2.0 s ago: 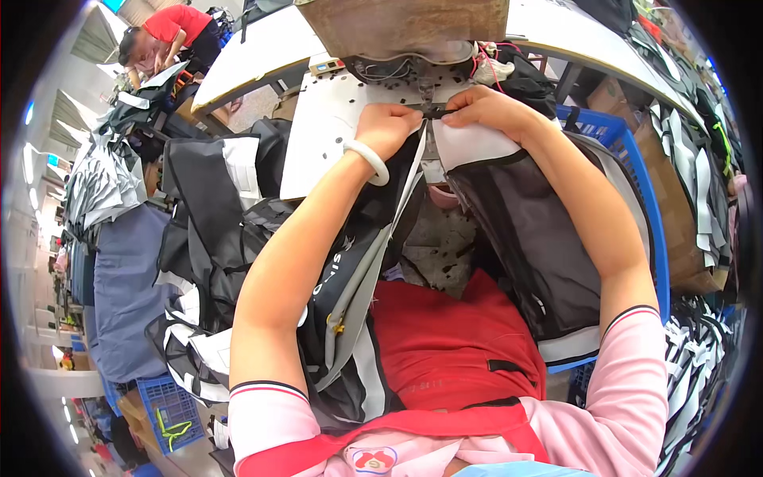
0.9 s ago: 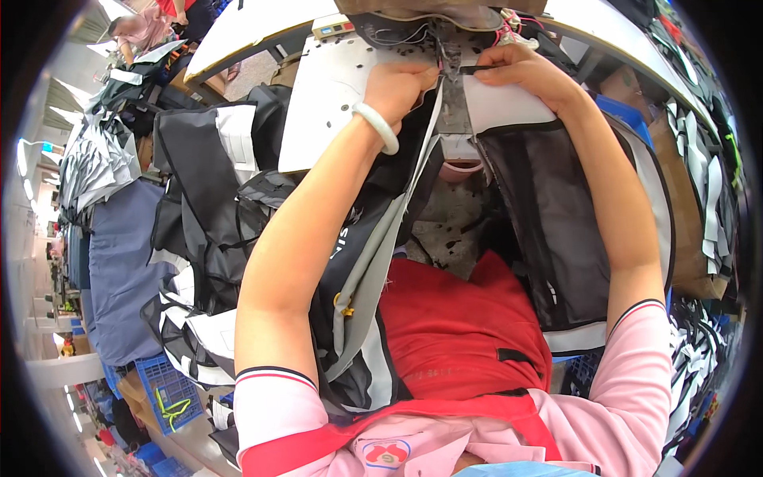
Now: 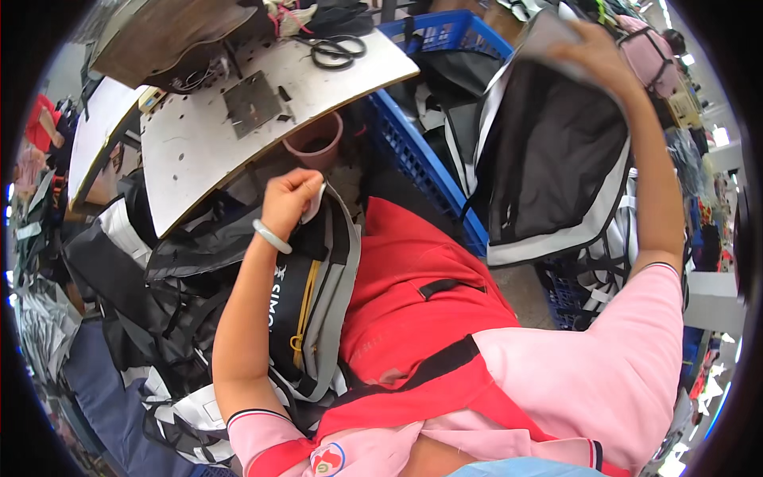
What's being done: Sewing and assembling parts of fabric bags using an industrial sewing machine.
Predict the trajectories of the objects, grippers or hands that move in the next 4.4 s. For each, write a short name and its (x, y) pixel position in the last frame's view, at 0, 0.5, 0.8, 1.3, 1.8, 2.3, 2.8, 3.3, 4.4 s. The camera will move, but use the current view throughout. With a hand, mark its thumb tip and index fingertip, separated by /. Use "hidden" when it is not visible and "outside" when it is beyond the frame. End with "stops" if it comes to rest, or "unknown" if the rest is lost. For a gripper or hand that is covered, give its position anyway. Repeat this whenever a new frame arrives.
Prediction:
black and grey mesh-lined bag panel: (554, 155) (618, 158) (470, 153) stops
black and grey Simond bag panel: (292, 286) (301, 299) (311, 297) (299, 306) (300, 289) (322, 282) (337, 279) (317, 280) (324, 292)
left hand: (319, 178)/(323, 178) (326, 203)/(327, 203) (340, 196)/(343, 195) (324, 190)/(321, 172) (176, 321)/(170, 310) (219, 326)/(214, 318) (196, 362)/(193, 344) (252, 365)/(242, 350) (200, 247)/(199, 243)
right hand: (565, 52)/(563, 33) (608, 81)/(610, 78) (474, 193)/(469, 188) (371, 223)/(362, 183) (361, 231)/(365, 231) (422, 199)/(416, 197) (432, 188)/(445, 188) (377, 188)/(354, 164) (448, 192)/(435, 185)

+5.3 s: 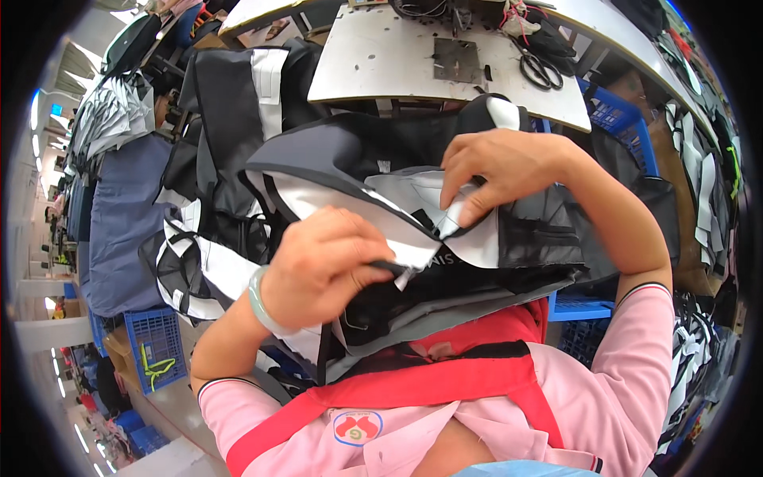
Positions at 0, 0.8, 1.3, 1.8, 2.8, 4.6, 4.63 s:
black and grey Simond bag panel: (423, 250) (449, 217) (457, 195) (450, 190) (451, 191) (549, 219) (553, 217)
black and grey Simond bag panel: (244, 286) (244, 286) (244, 286) hidden hidden (273, 295) (272, 295)
left hand: (380, 276)/(384, 258) (464, 104)/(464, 98) (463, 71)/(465, 75) (457, 52)/(455, 54) (449, 40)/(447, 39) (379, 297)/(398, 286) (391, 295)/(412, 284)
right hand: (463, 218)/(447, 195) (507, 107)/(507, 108) (489, 83)/(498, 88) (478, 62)/(490, 71) (472, 50)/(472, 53) (684, 255)/(680, 245) (684, 264)/(679, 254)

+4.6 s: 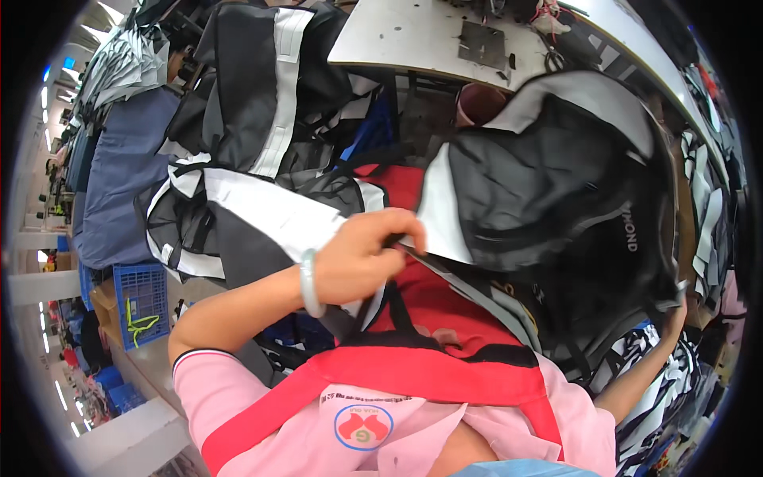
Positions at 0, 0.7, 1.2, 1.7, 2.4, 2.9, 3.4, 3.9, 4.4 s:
black and grey Simond bag panel: (560, 215) (618, 181) (608, 169) (609, 151) (590, 140) (592, 135) (602, 146) (670, 149) hidden
black and grey Simond bag panel: (268, 233) (338, 175) (357, 161) (375, 134) (383, 127) (382, 125) (372, 143) (363, 187) (347, 196)
left hand: (390, 259)/(413, 251) (527, 218)/(551, 219) (460, 90)/(468, 77) (474, 42)/(476, 46) (470, 28)/(470, 30) (475, 21)/(474, 23) (451, 40)/(454, 43) (470, 142)/(475, 133) (454, 147)/(458, 139)
right hand: (681, 291)/(677, 281) (551, 213)/(551, 201) (519, 91)/(531, 92) (516, 56)/(524, 65) (506, 36)/(510, 43) (508, 31)/(509, 37) (541, 54)/(547, 66) unknown

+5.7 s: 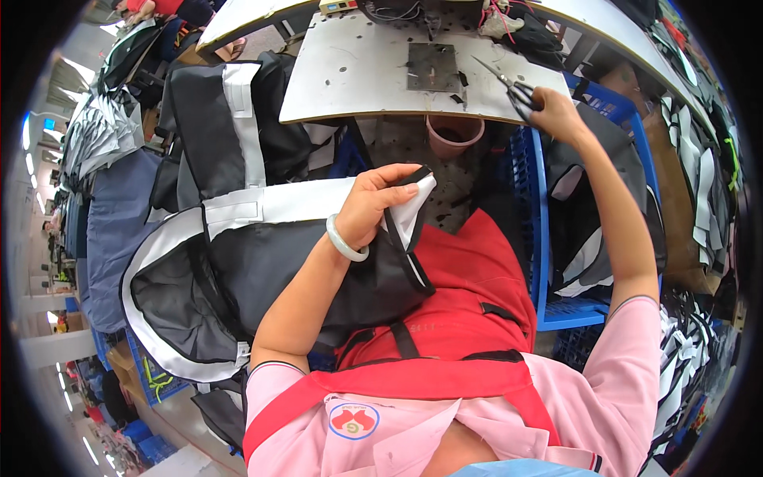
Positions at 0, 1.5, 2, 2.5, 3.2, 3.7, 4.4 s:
black and grey Simond bag panel: (304, 244) (301, 255) (299, 257) (308, 252) (338, 183) (365, 161) (312, 243)
black-handled scissors: (515, 91) (476, 204) (475, 190) (516, 88) stops
left hand: (414, 190)/(422, 169) (415, 189)/(419, 169) (416, 192)/(421, 171) (423, 192)/(430, 179) (397, 57)/(398, 51) (422, 44)/(423, 41) (455, 216)/(466, 193)
right hand: (535, 117)/(536, 108) (463, 232)/(469, 213) (467, 198)/(476, 187) (445, 190)/(420, 136) (390, 77)/(385, 83) (415, 59)/(408, 70) (437, 209)/(428, 202)

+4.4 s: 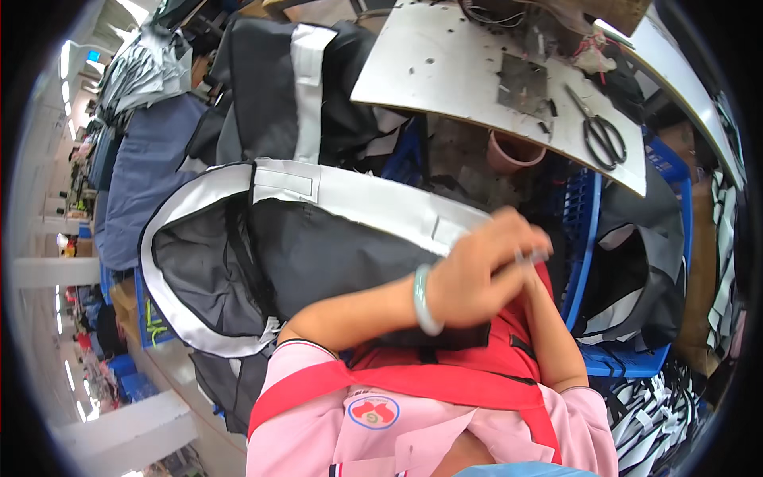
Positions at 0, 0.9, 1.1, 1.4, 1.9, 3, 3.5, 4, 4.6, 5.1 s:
black and grey Simond bag panel: (358, 244) (333, 315) (323, 275) (389, 279) (411, 282) (476, 255) (475, 248) (486, 220) (472, 223) (476, 197)
black-handled scissors: (598, 131) (598, 131) (598, 131) (598, 131) (598, 131) (598, 131) (598, 131) (587, 123) (601, 113) (601, 113)
left hand: (521, 258)/(538, 239) (562, 428)/(574, 419) (607, 398)/(612, 388) (517, 406)/(525, 403) (311, 209)/(325, 200) (419, 215)/(425, 205) (486, 207)/(489, 199) (507, 149)/(506, 144) (523, 124)/(518, 123) (525, 79)/(520, 81)
right hand: (487, 232)/(479, 222) (377, 163)/(370, 168) (293, 198)/(268, 198) (434, 288)/(409, 294) (505, 292)/(473, 296) (617, 190)/(615, 154) (523, 233)/(526, 218) (590, 137)/(589, 121) (543, 151)/(532, 150) (552, 98)/(545, 103)

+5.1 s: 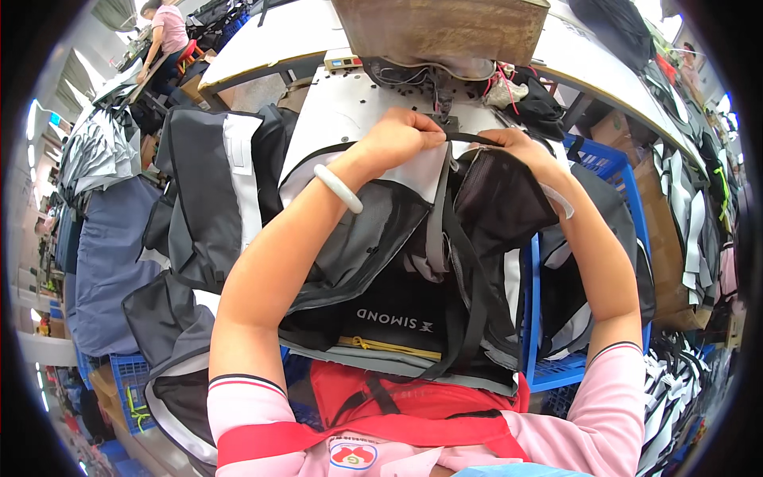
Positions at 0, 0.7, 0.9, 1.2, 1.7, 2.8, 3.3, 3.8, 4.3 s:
black and grey Simond bag panel: (411, 262) (407, 259) (409, 258) (407, 261) (393, 290) (390, 287) (394, 303) (472, 404) (588, 242)
black bag panel with pale border: (185, 388) (185, 388) (185, 388) (185, 388) (185, 388) (203, 394) (205, 407) (226, 463) outside
left hand: (443, 138)/(440, 140) (437, 126)/(433, 125) (439, 120)/(436, 117) (431, 132)/(432, 132) (543, 355)/(542, 350) (261, 320)/(262, 317) (253, 320)/(255, 315) (256, 346)/(258, 337) outside
right hand: (471, 151)/(468, 155) (472, 142)/(456, 139) (472, 131)/(459, 130) (517, 132)/(509, 135) (462, 293)/(446, 219) (445, 367)/(425, 339) (492, 373)/(469, 351) (613, 447)/(628, 433) (691, 148)/(686, 147)

